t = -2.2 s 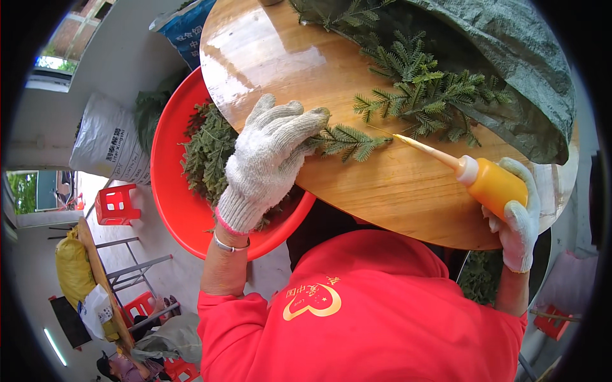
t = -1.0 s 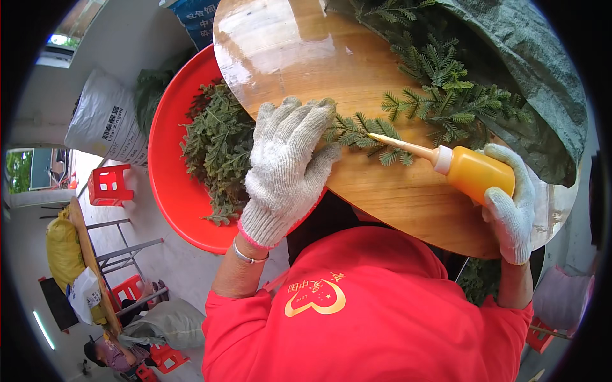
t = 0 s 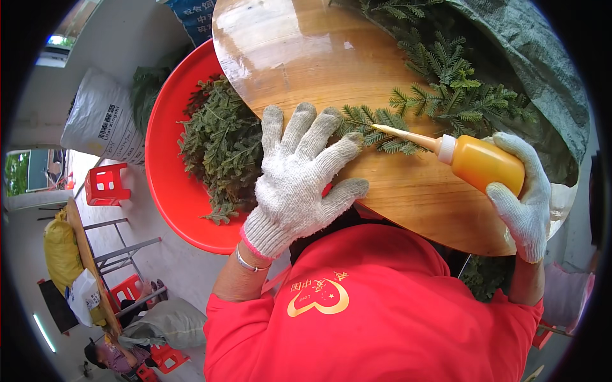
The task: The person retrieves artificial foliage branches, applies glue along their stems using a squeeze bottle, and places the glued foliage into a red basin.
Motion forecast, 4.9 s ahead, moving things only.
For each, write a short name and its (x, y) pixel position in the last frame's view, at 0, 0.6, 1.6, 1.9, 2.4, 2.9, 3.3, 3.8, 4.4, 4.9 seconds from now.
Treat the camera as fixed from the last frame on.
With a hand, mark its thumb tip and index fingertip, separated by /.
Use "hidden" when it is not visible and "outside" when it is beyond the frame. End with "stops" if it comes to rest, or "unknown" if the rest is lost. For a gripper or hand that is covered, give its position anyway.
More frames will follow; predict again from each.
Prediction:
yellow glue squeeze bottle: (480, 163) (489, 155) (501, 172) (505, 178) (518, 189) (524, 196) (526, 193) (523, 197) (518, 203) (524, 198)
artificial fir sprig: (371, 129) (369, 127) (366, 127) (367, 127) (371, 126) (374, 128) (373, 127) (373, 128) (395, 114) (394, 116)
left hand: (353, 186)/(351, 142) (355, 187)/(351, 142) (356, 188)/(353, 142) (348, 189)/(346, 144) (346, 188)/(346, 144) (346, 189)/(348, 144) (348, 190)/(348, 145) (338, 186)/(344, 144) (398, 157)/(384, 97) (398, 155)/(380, 97)
right hand: (492, 189)/(496, 137) (509, 187)/(508, 120) (525, 209)/(521, 146) (527, 215)/(525, 155) (534, 232)/(539, 166) (537, 233)/(541, 175) (539, 222)/(538, 176) (535, 220)/(540, 179) (528, 231)/(537, 186) (533, 227)/(540, 180)

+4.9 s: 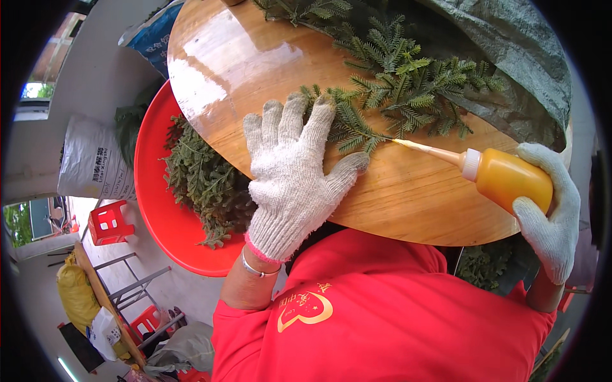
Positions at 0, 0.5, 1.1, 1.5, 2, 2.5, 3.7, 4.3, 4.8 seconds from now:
yellow glue squeeze bottle: (507, 179) (507, 175) (417, 177) (465, 182) (492, 165) (482, 169) (453, 157) (444, 166) (450, 163)
artificial fir sprig: (344, 120) (340, 119) (225, 195) hidden hidden hidden hidden hidden hidden
artificial fir sprig: (382, 94) (382, 94) (382, 94) (382, 94) (368, 88) (275, 66) (335, 150) stops
left hand: (356, 159)/(325, 105) (351, 158)/(313, 100) (225, 214)/(213, 203) (196, 187)/(187, 175) (328, 109)/(337, 65) (232, 96)/(220, 70) (285, 153)/(280, 122) (329, 210)/(312, 154) (337, 210)/(316, 159)
right hand: (521, 209)/(523, 154) (522, 203)/(525, 155) (436, 207)/(431, 137) (486, 197)/(469, 150) (527, 170)/(481, 137) (518, 174)/(479, 140) (480, 164)/(463, 128) (461, 182)/(456, 139) (465, 178)/(461, 135)

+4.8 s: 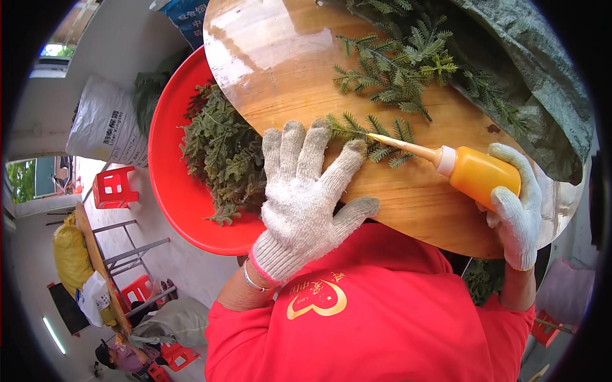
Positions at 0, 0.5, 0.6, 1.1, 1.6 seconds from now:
yellow glue squeeze bottle: (479, 175) (484, 178) (479, 175) (483, 188) (483, 212)
right hand: (492, 192)/(491, 151) (500, 200)/(509, 151) (493, 201)/(504, 149) (498, 226)/(516, 156) (498, 254)/(513, 191)

